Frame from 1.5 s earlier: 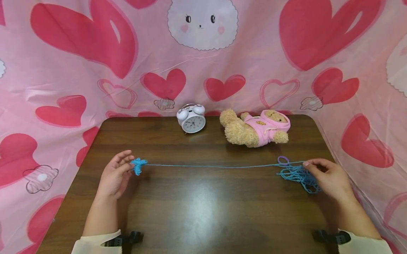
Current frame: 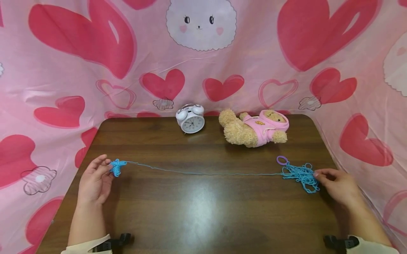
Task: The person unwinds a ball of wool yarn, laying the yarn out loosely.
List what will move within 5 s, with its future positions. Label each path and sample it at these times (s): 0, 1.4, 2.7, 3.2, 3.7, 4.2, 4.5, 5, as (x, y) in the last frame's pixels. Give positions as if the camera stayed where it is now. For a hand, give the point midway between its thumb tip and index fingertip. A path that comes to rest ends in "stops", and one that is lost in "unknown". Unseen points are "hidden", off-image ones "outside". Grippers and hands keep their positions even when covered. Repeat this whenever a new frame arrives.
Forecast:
blue wool yarn: (118, 166) (156, 164) (182, 162) (192, 165) (194, 166) (187, 165) (182, 164) (173, 161)
left hand: (105, 161) (147, 157) (177, 156) (187, 158) (190, 159) (183, 158) (177, 157) (166, 156)
right hand: (319, 175) (286, 163) (225, 161) (207, 167) (203, 170) (216, 166) (226, 164) (243, 162)

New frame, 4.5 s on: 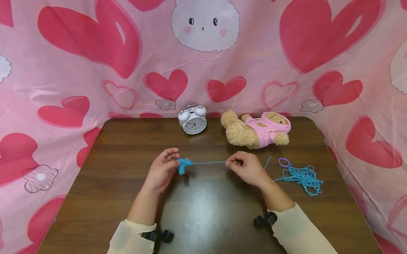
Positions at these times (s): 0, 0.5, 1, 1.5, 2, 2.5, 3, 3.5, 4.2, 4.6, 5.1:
blue wool yarn: (184, 164) (175, 161) (166, 163) (159, 161) (152, 161) (140, 164) (129, 166) (119, 168) (126, 164) (129, 163) (134, 162)
left hand: (178, 157) (168, 156) (159, 154) (151, 154) (142, 154) (130, 156) (115, 160) (102, 163) (113, 162) (116, 161) (121, 159)
right hand: (227, 165) (245, 163) (263, 164) (282, 167) (303, 171) (319, 174) (327, 177) (336, 179) (327, 180) (329, 179) (322, 173)

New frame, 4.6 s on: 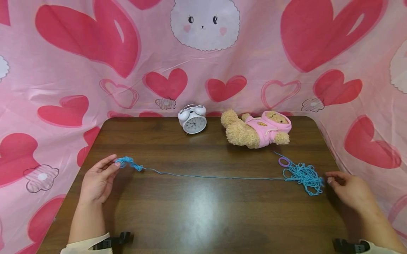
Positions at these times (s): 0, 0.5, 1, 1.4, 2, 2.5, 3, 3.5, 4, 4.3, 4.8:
blue wool yarn: (127, 162) (133, 161) (143, 159) (150, 158) (163, 158) (178, 159) (189, 159) (193, 160) (187, 158) (182, 157) (169, 155)
left hand: (115, 161) (119, 159) (129, 157) (137, 155) (152, 154) (168, 154) (181, 154) (184, 153) (175, 152) (169, 151) (158, 150)
right hand: (331, 179) (323, 173) (295, 166) (272, 166) (246, 166) (227, 167) (212, 168) (207, 173) (211, 173) (220, 174) (235, 171)

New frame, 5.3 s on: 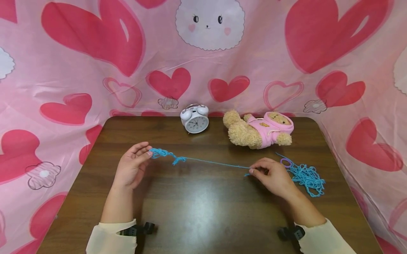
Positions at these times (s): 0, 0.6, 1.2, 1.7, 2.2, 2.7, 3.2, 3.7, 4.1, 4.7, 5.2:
blue wool yarn: (162, 153) (152, 153) (136, 153) (120, 154) (106, 155) (86, 156) (78, 157) (92, 153) (98, 151) (114, 149) (133, 153)
left hand: (148, 149) (136, 150) (117, 150) (101, 152) (86, 154) (62, 156) (55, 157) (71, 153) (79, 152) (98, 147) (121, 150)
right hand: (251, 171) (271, 171) (292, 172) (311, 174) (326, 178) (336, 180) (333, 181) (331, 179) (339, 177) (277, 166) (230, 167)

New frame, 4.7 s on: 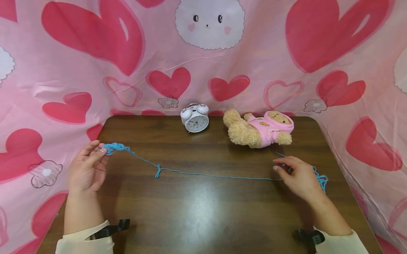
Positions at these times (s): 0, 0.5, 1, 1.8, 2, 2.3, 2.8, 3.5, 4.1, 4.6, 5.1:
blue wool yarn: (114, 147) (134, 151) (150, 155) (158, 158) (157, 157) (154, 157) (145, 155) (135, 155) (129, 153) (123, 153) (116, 153)
left hand: (98, 146) (121, 148) (138, 152) (147, 154) (147, 154) (142, 153) (130, 152) (119, 152) (113, 151) (106, 152) (99, 152)
right hand: (276, 166) (229, 166) (200, 173) (183, 175) (184, 175) (188, 174) (206, 171) (237, 169) (263, 168) (289, 168) (316, 170)

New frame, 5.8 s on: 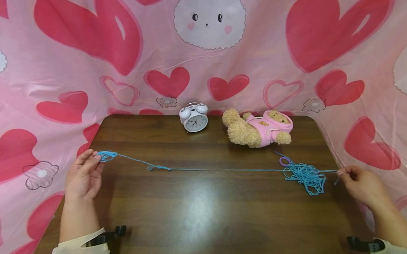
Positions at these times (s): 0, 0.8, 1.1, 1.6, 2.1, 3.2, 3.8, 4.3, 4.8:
blue wool yarn: (107, 155) (112, 155) (114, 154) (115, 149) (115, 147) (118, 147) (113, 148) (113, 150) (111, 150)
left hand: (92, 154) (97, 153) (99, 153) (99, 147) (98, 144) (104, 145) (99, 146) (99, 147) (97, 149)
right hand: (344, 174) (335, 175) (334, 171) (274, 166) (213, 171) (178, 169) (182, 167) (197, 166) (214, 165)

